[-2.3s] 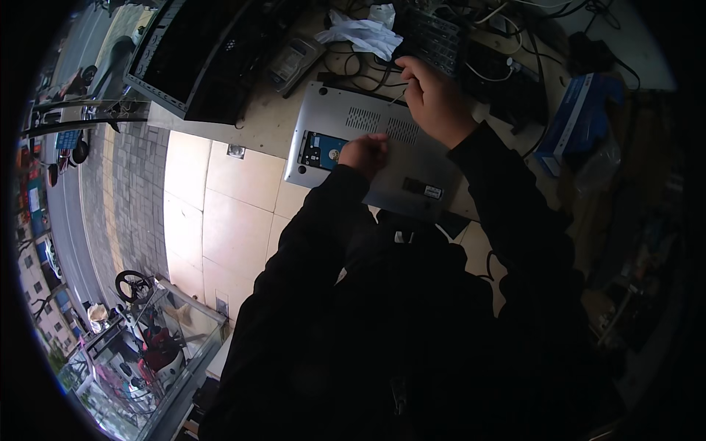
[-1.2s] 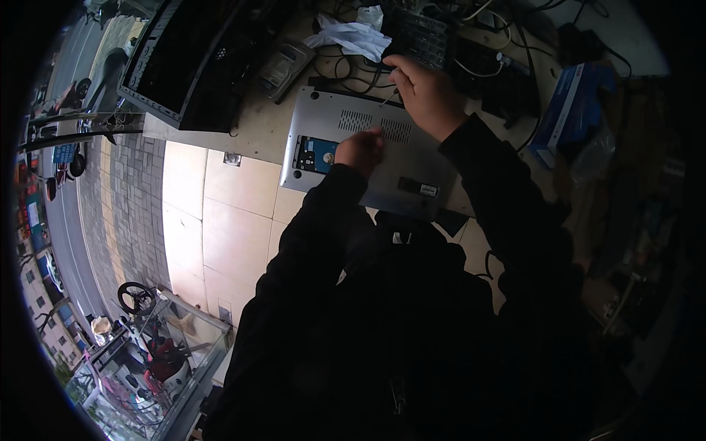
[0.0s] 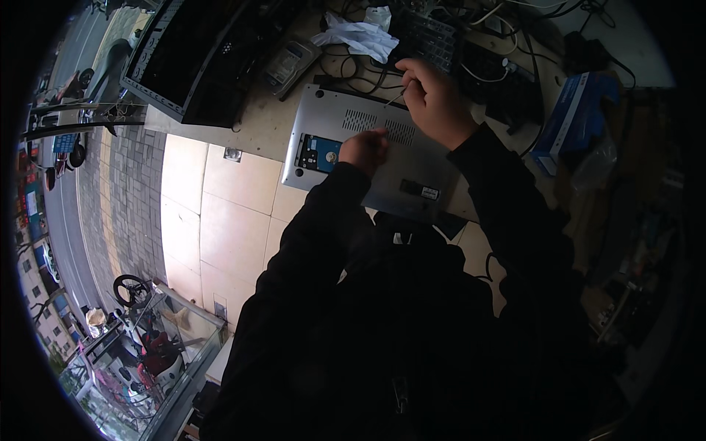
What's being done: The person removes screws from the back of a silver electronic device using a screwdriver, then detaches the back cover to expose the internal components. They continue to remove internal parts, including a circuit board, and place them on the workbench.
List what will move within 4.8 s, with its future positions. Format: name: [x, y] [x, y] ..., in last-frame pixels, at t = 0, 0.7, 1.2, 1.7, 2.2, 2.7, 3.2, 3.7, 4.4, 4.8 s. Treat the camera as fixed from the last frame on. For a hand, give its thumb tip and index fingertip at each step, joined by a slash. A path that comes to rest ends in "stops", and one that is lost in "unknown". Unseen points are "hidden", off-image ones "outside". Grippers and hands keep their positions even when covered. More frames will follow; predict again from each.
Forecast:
black-handled screwdriver: [406, 88] [459, 109] [454, 110] [446, 105] [454, 108] [444, 104] [437, 100] stops
right hand: [408, 83]/[399, 69] [465, 100]/[462, 87] [461, 102]/[459, 93] [461, 96]/[453, 92] [457, 94]/[458, 89] [445, 91]/[445, 84] [433, 91]/[430, 76] [447, 89]/[438, 70] [444, 93]/[436, 79] [446, 97]/[434, 81]

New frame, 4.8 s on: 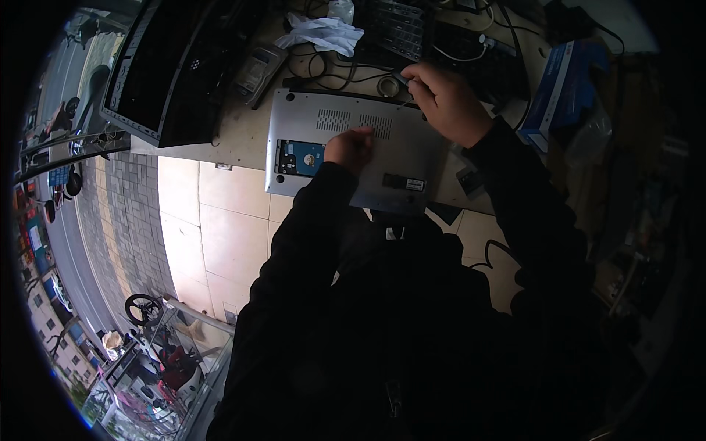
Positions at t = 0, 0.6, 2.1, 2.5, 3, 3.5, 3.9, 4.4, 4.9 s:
black-handled screwdriver: [406, 85] [411, 85] [464, 105] [460, 100] [458, 102] [460, 105] stops
left hand: [357, 133]/[367, 130] [357, 133]/[366, 129] [376, 137]/[389, 136] [376, 141]/[389, 138] [376, 141]/[388, 138] [377, 142]/[388, 138] [378, 140]/[389, 137] stops
right hand: [417, 84]/[402, 68] [417, 82]/[405, 61] [474, 97]/[476, 85] [466, 83]/[461, 67] [464, 93]/[456, 73] [467, 96]/[460, 78] [469, 91]/[466, 73] [469, 93]/[465, 75] [471, 98]/[465, 77]

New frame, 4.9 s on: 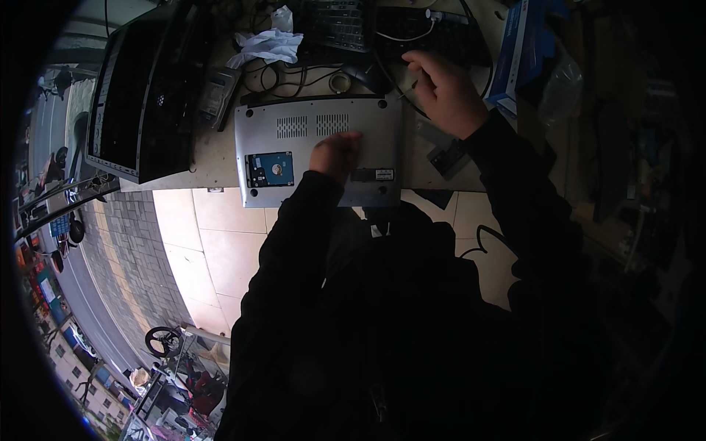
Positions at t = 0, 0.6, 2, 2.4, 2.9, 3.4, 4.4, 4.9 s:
black-handled screwdriver: [415, 85] [429, 118] [493, 151] [493, 150] [495, 144] stops
gray cover plate with black label: [450, 159] [450, 159] [450, 159] [450, 159] [450, 159] [447, 156] [449, 154] [434, 159]
left hand: [343, 139]/[357, 135] [368, 127]/[381, 132] [448, 128]/[450, 125] [450, 134]/[451, 132] [435, 127]/[451, 120] [418, 106]/[430, 104] [275, 209]/[285, 203] [238, 198]/[235, 194]
right hand: [419, 74]/[407, 55] [454, 106]/[442, 84] [491, 171]/[497, 171] [490, 173]/[496, 171] [496, 175]/[500, 170] [460, 155]/[462, 151] [462, 147]/[464, 146] [447, 118]/[449, 116]

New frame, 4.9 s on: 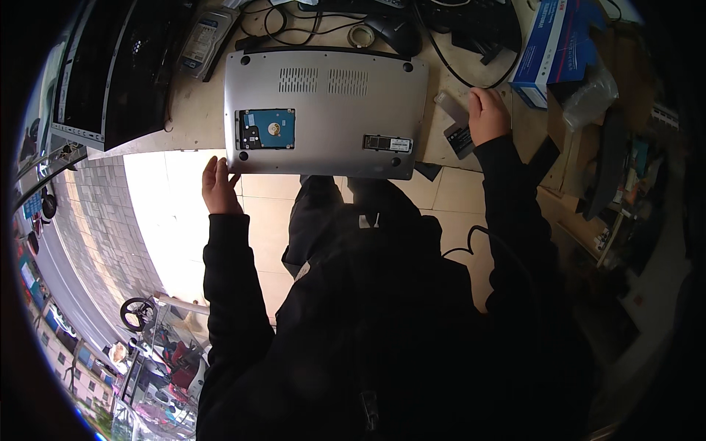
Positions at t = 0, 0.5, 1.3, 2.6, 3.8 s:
small SSD circuit board: [388, 143] [388, 143] [388, 143] hidden [362, 115]
right hand: [468, 95]/[470, 93] [415, 163]/[416, 172] [412, 165]/[412, 168] [388, 145]/[375, 137] [372, 93]/[373, 91]

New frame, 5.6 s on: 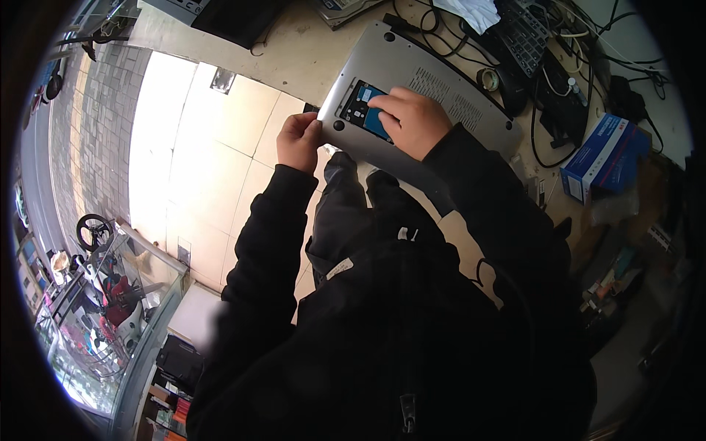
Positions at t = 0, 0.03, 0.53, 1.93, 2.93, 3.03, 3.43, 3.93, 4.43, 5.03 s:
silver laptop: [419, 119] [419, 119] [412, 118] [410, 116] [409, 114] [409, 115] [411, 119] [403, 127] [404, 84] [462, 113]
left hand: [315, 122]/[316, 118] [317, 121]/[318, 117] [323, 124]/[322, 120] [313, 129]/[314, 127] [310, 127]/[316, 135] [309, 128]/[313, 134] [390, 177]/[394, 172] [400, 167]/[401, 157] [421, 96]/[407, 85] [473, 122]/[471, 104]
right hand: [392, 115]/[384, 106] [382, 108]/[372, 99] [374, 103]/[361, 103] [425, 149]/[419, 138] [420, 152]/[416, 142] [421, 150]/[417, 141] [467, 84]/[475, 73] [442, 75]/[456, 76] [439, 92]/[434, 99] [406, 123]/[396, 115]

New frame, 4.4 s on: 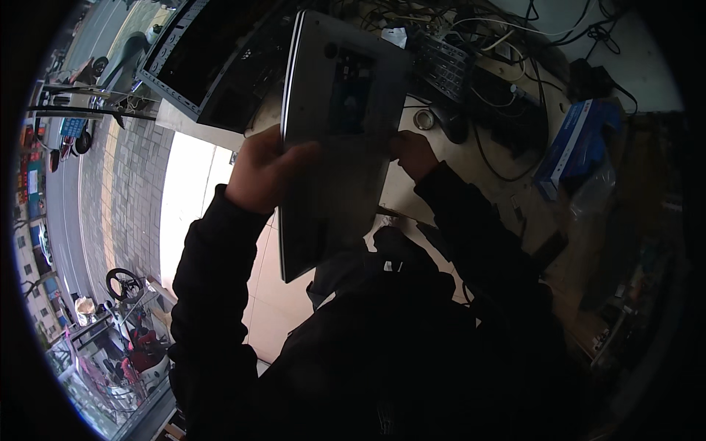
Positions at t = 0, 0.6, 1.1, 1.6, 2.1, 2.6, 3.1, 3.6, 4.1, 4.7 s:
silver laptop: [340, 143] [403, 155] [431, 182] [379, 170] [367, 177] [374, 165] [387, 161] [386, 158] [380, 157] [380, 154]
left hand: [314, 148]/[316, 144] [385, 157]/[382, 144] [387, 184]/[389, 166] [239, 153]/[249, 139] [238, 157]/[258, 129] [260, 143]/[264, 128] [248, 134]/[254, 124] [253, 139]/[257, 126] stops
right hand: [387, 143]/[387, 150] [369, 175]/[361, 169] [480, 182]/[481, 168] [488, 189]/[487, 174] [498, 192]/[494, 170] [500, 200]/[512, 189] [479, 210]/[490, 194] [481, 206]/[489, 190] [468, 199]/[475, 183] [461, 193]/[469, 175]

